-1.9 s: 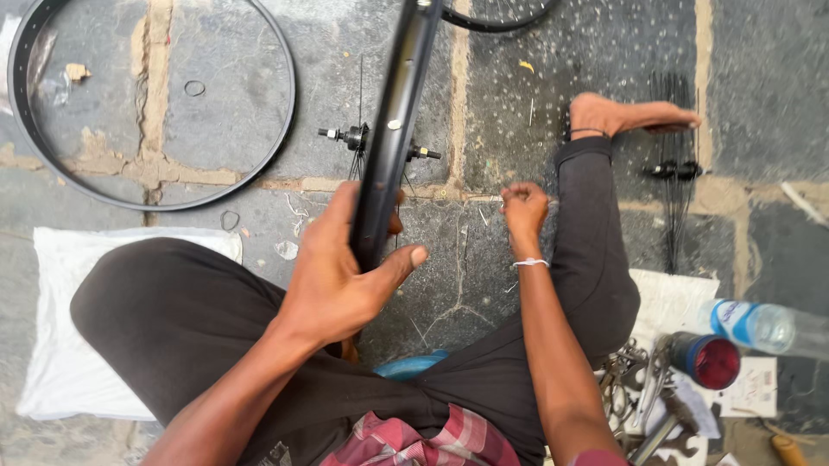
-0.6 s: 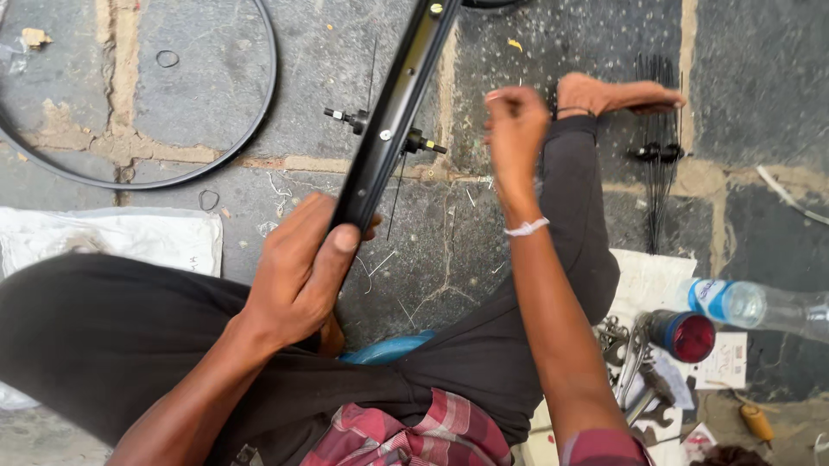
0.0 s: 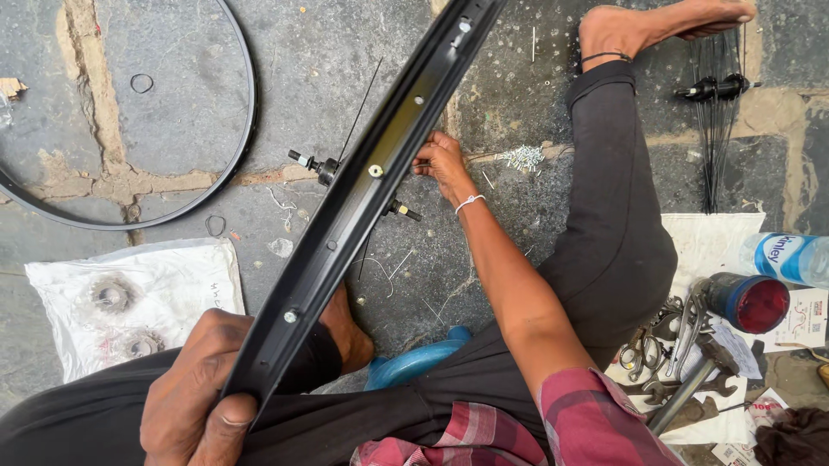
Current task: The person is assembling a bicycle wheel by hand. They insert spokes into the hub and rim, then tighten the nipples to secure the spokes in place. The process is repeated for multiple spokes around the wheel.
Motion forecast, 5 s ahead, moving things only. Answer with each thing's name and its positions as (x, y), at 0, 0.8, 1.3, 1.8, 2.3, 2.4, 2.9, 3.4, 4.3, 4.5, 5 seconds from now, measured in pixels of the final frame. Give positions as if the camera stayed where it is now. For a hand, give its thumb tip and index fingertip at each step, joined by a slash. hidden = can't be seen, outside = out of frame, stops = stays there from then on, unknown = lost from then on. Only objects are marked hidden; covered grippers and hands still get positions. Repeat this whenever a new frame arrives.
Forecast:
black bicycle wheel with hub and spokes: (360, 185) (369, 234) (366, 230) (373, 230) (377, 225) (379, 222) (386, 228) (412, 236) (421, 255) (386, 239) (380, 251)
left hand: (246, 402)/(270, 350) (251, 363)/(275, 329) (179, 404)/(208, 393) (182, 413)/(202, 410) (201, 414)/(208, 419) (209, 424)/(216, 412) (228, 438)/(238, 423) (293, 414)/(269, 321) (285, 429)/(261, 349) (273, 393)/(257, 313) (321, 364)/(300, 307)
right hand: (414, 152)/(415, 145) (304, 304)/(322, 302) (276, 338)/(293, 307) (279, 335)/(300, 305) (289, 337)/(297, 310) (292, 330)/(304, 304) (294, 335)/(305, 314) (285, 371)/(240, 352) (316, 441)/(302, 372) (319, 284)/(324, 289) (362, 267)/(347, 276)

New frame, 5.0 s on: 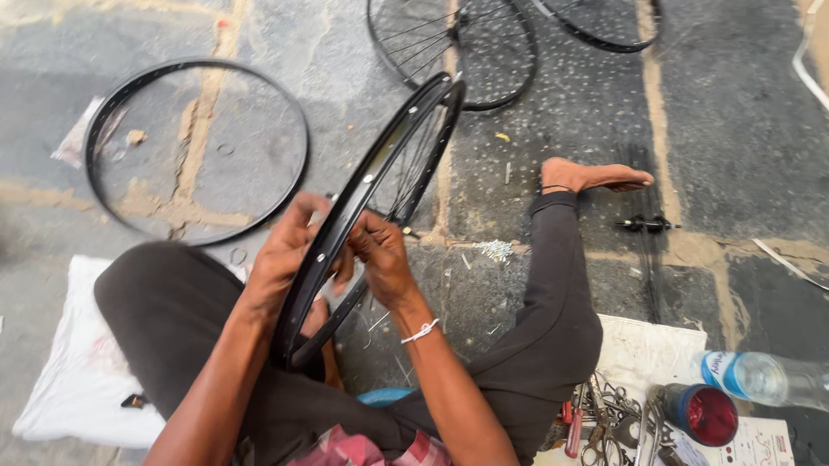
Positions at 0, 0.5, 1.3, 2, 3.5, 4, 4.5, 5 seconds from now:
black bicycle wheel with hub and spokes: (369, 214) (367, 214) (362, 226) (390, 198) (392, 190) (389, 187) (388, 197) (375, 200)
left hand: (324, 243)/(320, 224) (319, 242)/(320, 222) (318, 244)/(321, 226) (384, 275)/(361, 228) (378, 266)/(352, 241) (402, 270)/(379, 222) (403, 276)/(383, 236) (412, 271)/(386, 255)
right hand: (356, 231)/(345, 244) (359, 222)/(347, 230) (482, 336)/(493, 324) (376, 259)/(379, 238) (529, 281)/(541, 277) (530, 276)/(535, 272) (508, 269)/(509, 269) (410, 260)/(405, 244)

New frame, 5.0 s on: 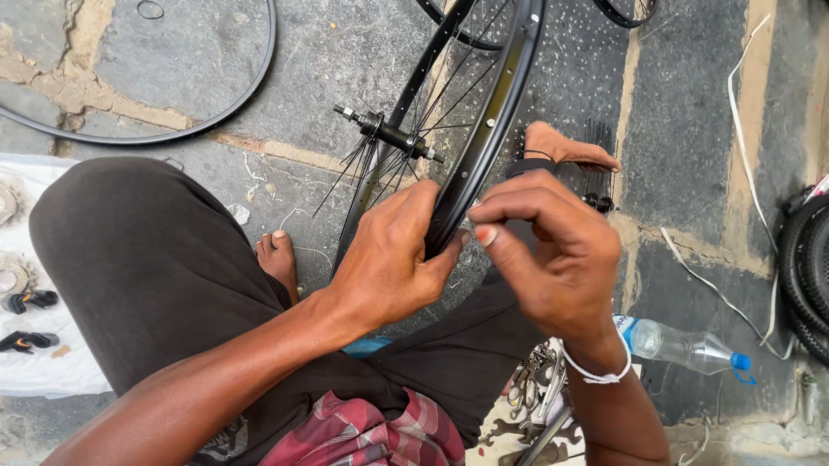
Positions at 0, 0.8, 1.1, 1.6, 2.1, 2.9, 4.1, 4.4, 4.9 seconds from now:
black bicycle wheel with hub and spokes: (434, 140) (436, 137) (447, 143) (461, 153) (474, 169) (455, 165) (443, 130) (441, 124) (420, 130)
small silver spoke nipple: (475, 203) (443, 222) hidden hidden hidden hidden hidden hidden hidden
left hand: (463, 237)/(438, 214) (456, 241)/(437, 216) (454, 225)/(426, 232) (441, 229)/(419, 232) (426, 256)/(404, 258) (400, 248)/(378, 248) (366, 232)/(347, 238) (364, 227)/(348, 237) (338, 238)/(325, 243)
right hand: (483, 230)/(486, 213) (467, 223)/(482, 170) (574, 77)/(564, 51) (586, 94)/(575, 37) (610, 82)/(604, 65) (560, 75)/(565, 54) (463, 95)/(468, 91) (457, 98)/(458, 92) (424, 135)/(423, 127)

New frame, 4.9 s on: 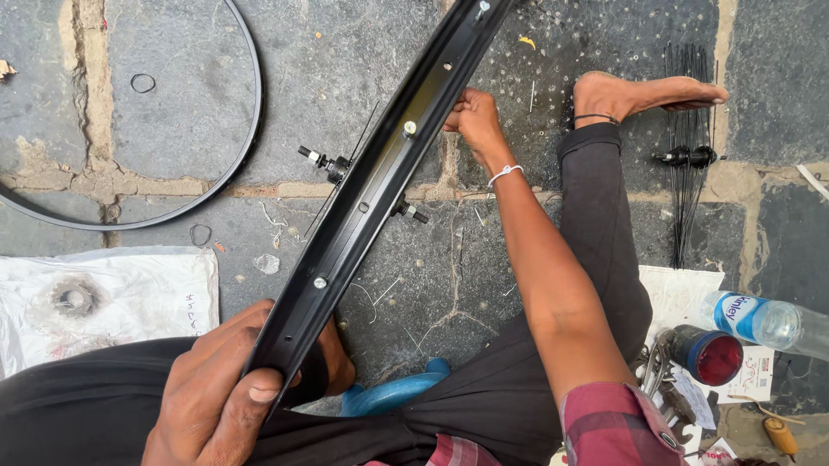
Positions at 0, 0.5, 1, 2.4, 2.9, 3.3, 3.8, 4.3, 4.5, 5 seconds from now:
black bicycle wheel with hub and spokes: (376, 184) (370, 186) (362, 190) (413, 231) (424, 240) stops
left hand: (270, 374)/(284, 351) (265, 369)/(289, 353) (255, 383)/(280, 372) (232, 361)/(249, 354) (284, 377)/(250, 364) (268, 414)/(289, 396) (280, 406)/(293, 395) (269, 406)/(278, 398) (260, 422)/(273, 412) (260, 424)/(284, 411)
right hand: (446, 116)/(443, 106) (416, 152)/(412, 151) (413, 159)/(408, 153) (322, 304)/(317, 311) (334, 314)/(318, 317) (335, 315)/(327, 320) (336, 315)/(326, 322) (337, 321)/(321, 326) (334, 325)/(318, 326) (336, 335)/(319, 335)

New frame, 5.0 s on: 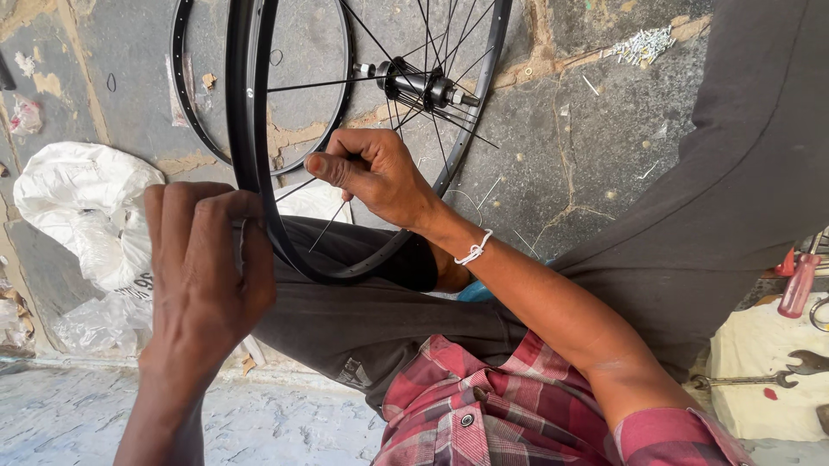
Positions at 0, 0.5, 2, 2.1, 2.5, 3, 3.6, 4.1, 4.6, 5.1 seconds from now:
black bicycle wheel with hub and spokes: (386, 85) (385, 85) (362, 60) (351, 59) (328, 32) (340, 41) (327, 42) (326, 40) (335, 43) (395, 44)
left hand: (252, 219)/(251, 203) (251, 215)/(251, 203) (339, 175)/(325, 149) (291, 114)/(298, 99) (426, 43)/(389, 33) (425, 60)/(409, 51) outside (336, 66)/(351, 67) (363, 187)/(320, 174) (369, 239)/(346, 223)

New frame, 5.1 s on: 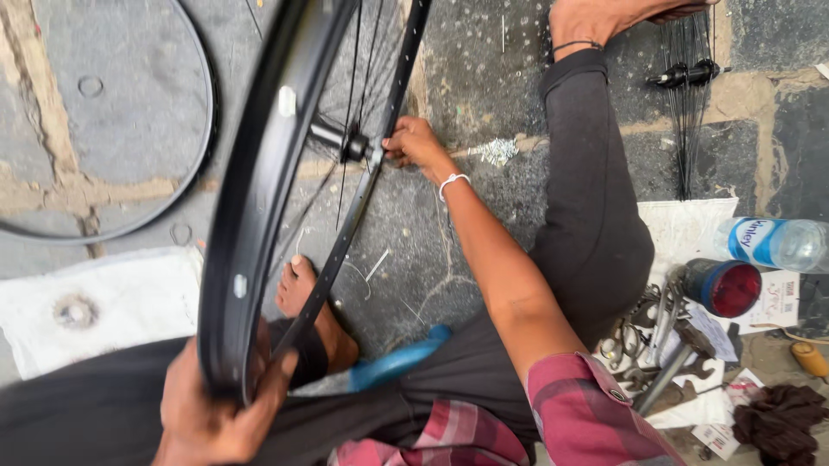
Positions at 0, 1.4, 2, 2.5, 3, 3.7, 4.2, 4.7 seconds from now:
black bicycle wheel with hub and spokes: (317, 142) (311, 169) (336, 193) (338, 214) (316, 190) (290, 182) (275, 180) (315, 218)
small silver spoke nipple: hidden hidden (387, 315) (339, 340) hidden hidden hidden hidden
left hand: (288, 359)/(259, 345) (356, 332)/(309, 304) (423, 338)/(376, 269) (396, 343)/(378, 264) (211, 383)/(225, 346) (165, 382)/(218, 349) (184, 371)/(227, 345) (156, 334)/(172, 325)
right hand: (387, 142)/(389, 134) (484, 153)/(487, 147) (421, 306)/(399, 276) (359, 331)/(313, 280) (404, 143)/(403, 139) (394, 101)/(396, 93) (438, 78)/(435, 71) (239, 290)/(257, 300)

